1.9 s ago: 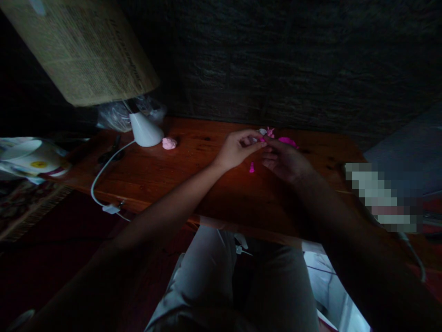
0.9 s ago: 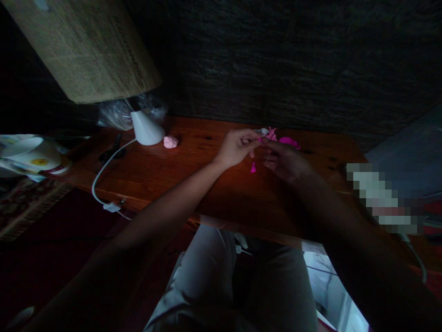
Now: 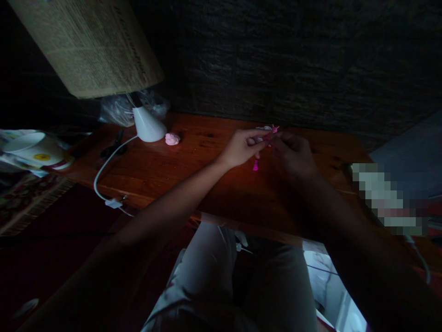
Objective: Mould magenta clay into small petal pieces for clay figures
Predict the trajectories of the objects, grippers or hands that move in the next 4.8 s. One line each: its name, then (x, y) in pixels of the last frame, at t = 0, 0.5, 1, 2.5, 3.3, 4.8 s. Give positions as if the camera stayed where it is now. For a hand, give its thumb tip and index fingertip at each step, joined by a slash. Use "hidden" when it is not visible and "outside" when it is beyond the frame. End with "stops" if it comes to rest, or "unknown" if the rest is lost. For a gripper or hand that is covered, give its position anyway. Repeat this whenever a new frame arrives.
small magenta clay cone: (256, 166) (256, 166) (256, 166) (256, 166) (256, 166) (265, 135)
left hand: (269, 143)/(275, 137) (271, 141)/(275, 135) (275, 146)/(277, 137) (273, 139)/(275, 134) (256, 151)/(270, 148) (268, 143)/(266, 136)
right hand: (265, 134)/(268, 146) (268, 130)/(272, 145) (269, 135)/(271, 141) (271, 128)/(271, 145) (270, 130)/(270, 143) (276, 129)/(275, 131)

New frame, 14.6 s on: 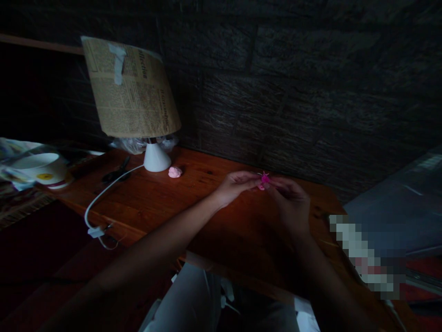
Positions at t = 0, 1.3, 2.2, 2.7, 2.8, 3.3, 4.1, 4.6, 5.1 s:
small magenta clay petal piece: (264, 180) (265, 182) (261, 182) (256, 188) (251, 194) (249, 200) stops
flattened magenta clay lump: hidden hidden hidden (232, 192) (232, 191) (241, 188) (249, 184) (251, 189) (251, 193)
left hand: (262, 183)/(263, 179) (263, 183)/(264, 182) (264, 189)/(263, 181) (248, 190)/(248, 185) (236, 191)/(234, 187) (238, 194)/(241, 185) (252, 193)/(253, 185) (250, 196)/(252, 190) (248, 192)/(249, 188)
right hand: (264, 185)/(269, 180) (266, 185)/(264, 181) (262, 188)/(259, 182) (256, 190)/(255, 188) (251, 195)/(250, 195) (252, 195)/(247, 195) (251, 193)/(249, 190) (252, 195)/(250, 192) (251, 191)/(249, 192)

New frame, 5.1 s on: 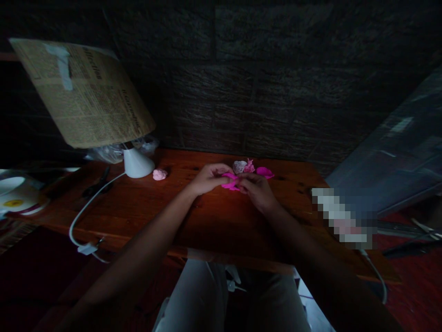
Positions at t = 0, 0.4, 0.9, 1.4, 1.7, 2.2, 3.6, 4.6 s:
flattened magenta clay lump: (231, 181) (229, 176) (217, 172) (217, 175) stops
left hand: (232, 181)/(233, 177) (231, 174)/(231, 169) (220, 172)/(223, 169) (221, 180)/(227, 174) (230, 175)/(232, 169) (237, 179)/(239, 177) (222, 169)/(223, 168) (218, 177)/(221, 179)
right hand: (235, 180)/(234, 180) (236, 177)/(237, 175) (246, 172)/(244, 168) (240, 175)/(238, 175) (241, 175)/(241, 172) (238, 176)/(237, 174) stops

